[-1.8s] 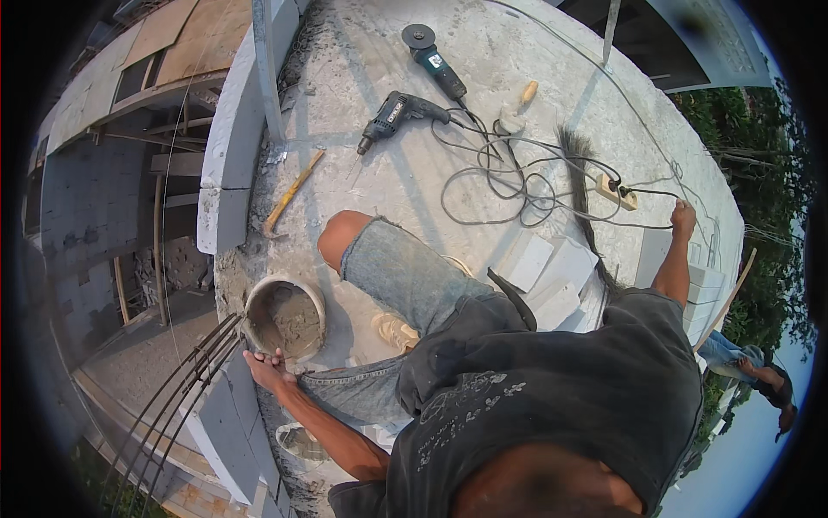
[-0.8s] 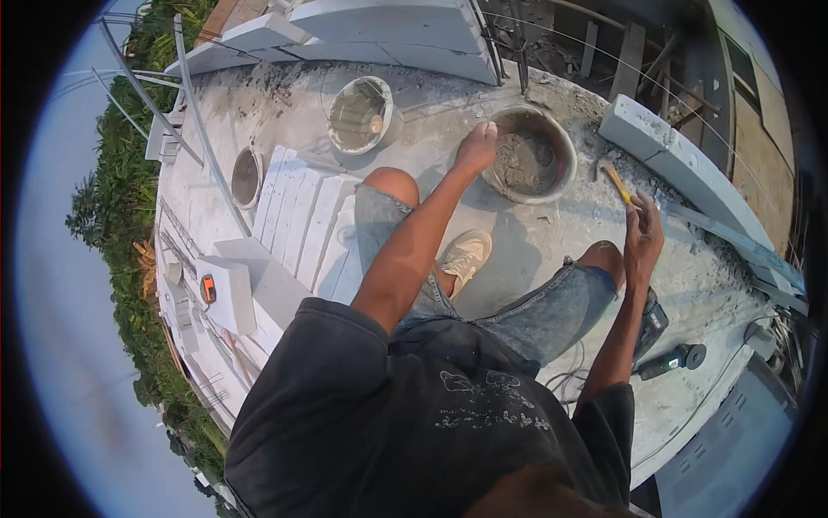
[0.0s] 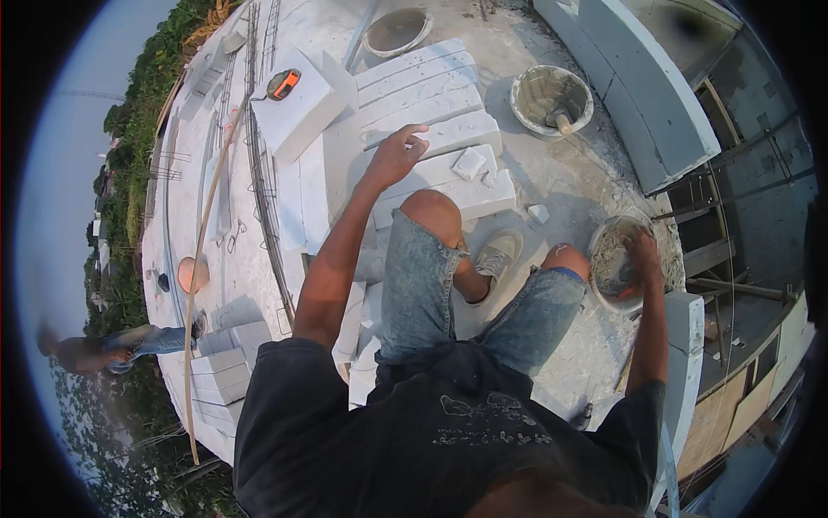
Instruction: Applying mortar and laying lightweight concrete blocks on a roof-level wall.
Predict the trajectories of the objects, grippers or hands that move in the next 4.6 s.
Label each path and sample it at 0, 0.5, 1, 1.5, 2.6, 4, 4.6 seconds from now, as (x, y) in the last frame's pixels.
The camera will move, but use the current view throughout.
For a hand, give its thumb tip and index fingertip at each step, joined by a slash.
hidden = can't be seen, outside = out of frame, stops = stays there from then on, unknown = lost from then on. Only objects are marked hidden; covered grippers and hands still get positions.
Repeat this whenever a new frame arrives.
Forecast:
wooden-handled trowel: (561, 119) (558, 114) (548, 108) (614, 179) (653, 319) (636, 277) (628, 259)
bucket of grey mortar: (624, 264) (624, 264) (624, 264) (624, 264) (588, 226) (617, 230) (617, 233)
left hand: (425, 144)/(424, 132) (567, 135)/(564, 110) (546, 119)/(543, 114) (553, 207)/(567, 197) (572, 170)/(561, 185) (595, 180)/(585, 185) (600, 186)/(589, 191)
right hand: (628, 239)/(633, 220) (670, 268)/(679, 253) (632, 316)/(642, 305) (612, 233)/(582, 204) (640, 339)/(650, 337) (623, 293)/(632, 293) (618, 275)/(628, 273)

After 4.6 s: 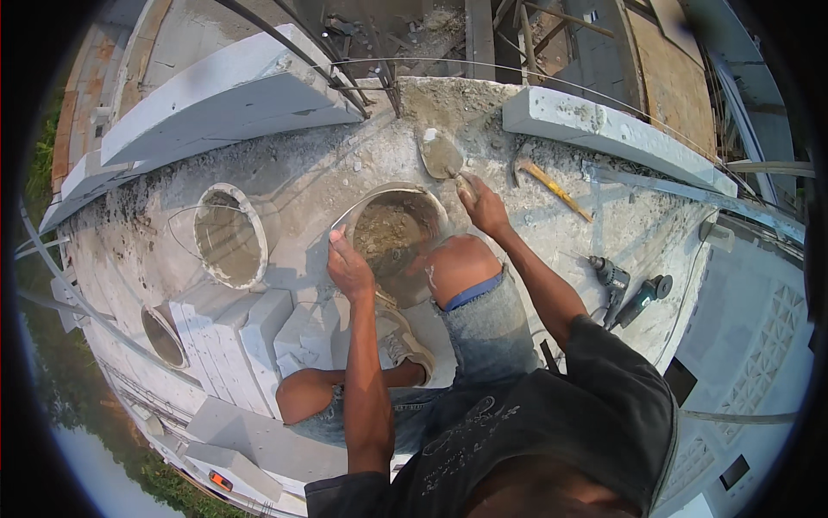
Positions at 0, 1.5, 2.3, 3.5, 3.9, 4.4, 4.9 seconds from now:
wooden-handled trowel: (448, 166) (457, 106) (467, 152) (514, 203) (530, 178) (560, 245) (550, 205)
bucket of grey mortar: (397, 241) (394, 251) (402, 247) (407, 240) (419, 238) (406, 240) (404, 245)
left hand: (335, 231)/(343, 224) (337, 244)/(344, 236) (345, 244)/(350, 236) (340, 238)/(342, 232) (348, 232)/(349, 226) (331, 232)/(335, 223) (330, 248)/(336, 238)
right hand: (462, 191)/(466, 171) (474, 135)/(480, 120) (477, 180)/(481, 161) (547, 244)/(546, 228) (549, 222)/(553, 213) (552, 287)/(562, 284) (544, 228)/(545, 223)

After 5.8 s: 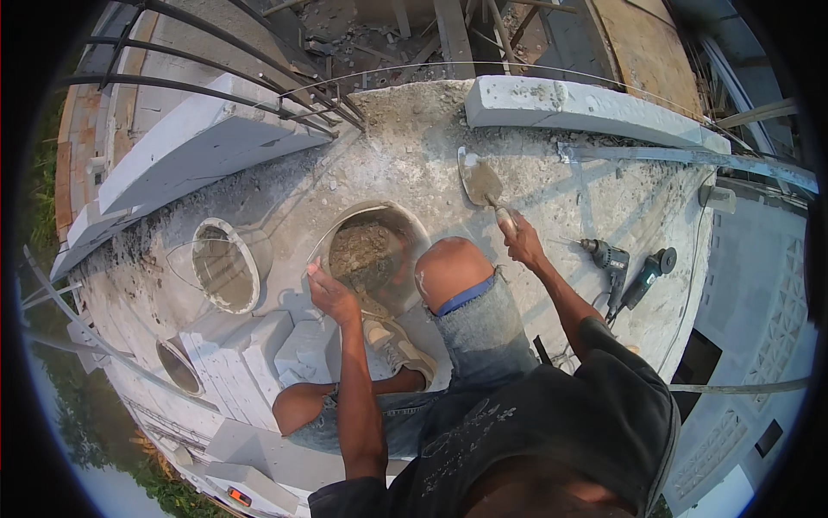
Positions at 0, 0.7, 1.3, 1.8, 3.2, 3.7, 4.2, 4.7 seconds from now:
wooden-handled trowel: (488, 192) (430, 138) (427, 116) (433, 108) (388, 77) (420, 96) (428, 88) (420, 67)
bucket of grey mortar: (374, 256) (378, 255) (373, 263) (360, 271) (370, 258) (349, 282) (339, 280) (339, 280)
left hand: (308, 264)/(316, 256) (318, 269)/(325, 259) (313, 277)/(319, 267) (315, 278)/(321, 269) (321, 273)/(328, 262) (304, 276)/(310, 270) (229, 339)/(208, 336) (471, 481)/(467, 452)
right hand: (496, 217)/(498, 207) (444, 165)/(447, 159) (434, 150)/(440, 137) (435, 133)/(447, 118) (397, 116)/(402, 97) (429, 137)/(432, 108) (444, 115)/(447, 89) (450, 107)/(447, 87)

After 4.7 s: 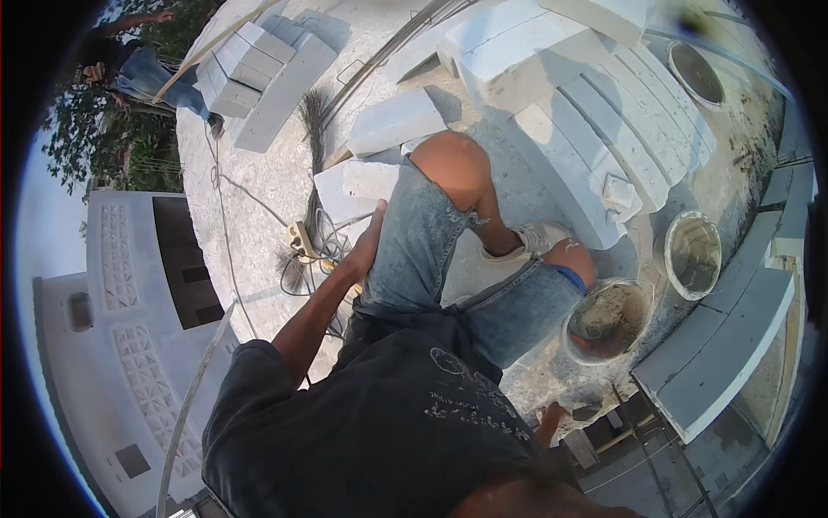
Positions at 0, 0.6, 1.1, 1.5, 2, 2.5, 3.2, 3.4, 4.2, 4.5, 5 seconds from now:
wooden-handled trowel: (582, 413) (573, 416) (540, 394) (540, 387) (557, 396) (536, 378) stops
small white concrete block: (414, 146) (414, 146) (414, 146) (429, 159) (465, 150) (502, 155) (611, 215) (647, 311) (593, 420) (603, 409) (587, 421)
broken white block offcut: (370, 181) (366, 189) (380, 175) (364, 158) (364, 158) hidden hidden hidden hidden hidden hidden
left hand: (376, 198)/(396, 205) (348, 188)/(359, 214) (369, 158)/(349, 200) (412, 152)/(380, 148) (463, 149)/(436, 146) (463, 162)/(473, 127) (551, 162)/(600, 139) (607, 239)/(665, 259) (541, 254)/(587, 204) (552, 161)/(570, 128) (567, 167)/(576, 145)
right hand: (552, 398)/(560, 409) (561, 420)/(561, 423) (520, 395)/(529, 400) (522, 385)/(544, 386) (533, 371)/(550, 366) (503, 375)/(521, 376) (583, 256)/(655, 244) (599, 281)/(687, 268) (577, 426)/(600, 440) (585, 414)/(606, 428) (569, 424)/(592, 434)

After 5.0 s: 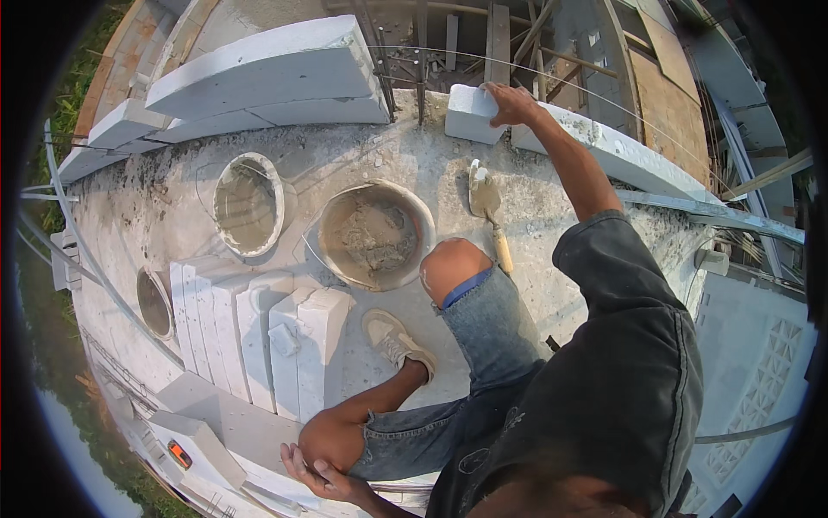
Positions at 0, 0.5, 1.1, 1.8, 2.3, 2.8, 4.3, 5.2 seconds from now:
small white concrete block: (474, 114) (477, 126) (464, 96) (491, 125) (469, 127) (471, 117) stops
left hand: (313, 460)/(293, 446) (304, 441)/(289, 427) (308, 453)/(294, 441) (305, 440)/(291, 427) (280, 417)/(270, 406) (283, 431)/(271, 419) (292, 438)/(287, 428) (298, 454)/(294, 446)
right hand: (495, 122)/(479, 86) (493, 133)/(487, 97) (476, 108)/(475, 68) (506, 136)/(498, 94) (484, 127)/(475, 99) (486, 115)/(473, 91) (481, 125)/(475, 91) (481, 133)/(467, 95)

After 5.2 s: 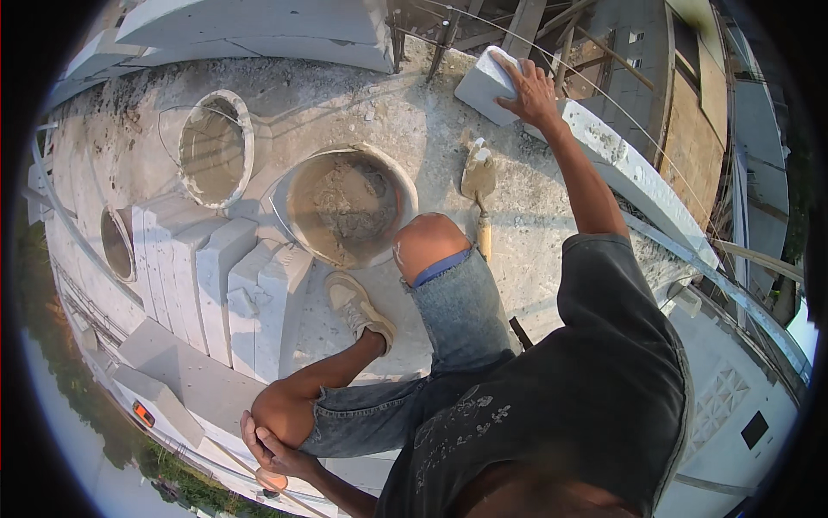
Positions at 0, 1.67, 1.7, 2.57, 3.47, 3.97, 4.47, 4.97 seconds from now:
wooden-handled trowel: (480, 190) (482, 184) (484, 193) (562, 221) (506, 208) (539, 205) (505, 203) (543, 212)
small white concrete block: (490, 87) (496, 132) (505, 144) (474, 197) (472, 198) (474, 198) stops
left hand: (256, 429)/(251, 416) (482, 176)/(431, 107) (497, 178)/(458, 113) (456, 217)/(476, 171) (462, 214)/(481, 169) unknown
right hand: (501, 108)/(498, 64) (478, 231)/(495, 216) (482, 232)/(498, 220) (518, 269)/(547, 258) (490, 264)/(507, 241) (508, 257)/(535, 243) (495, 259)/(507, 239) (506, 257)/(525, 239)

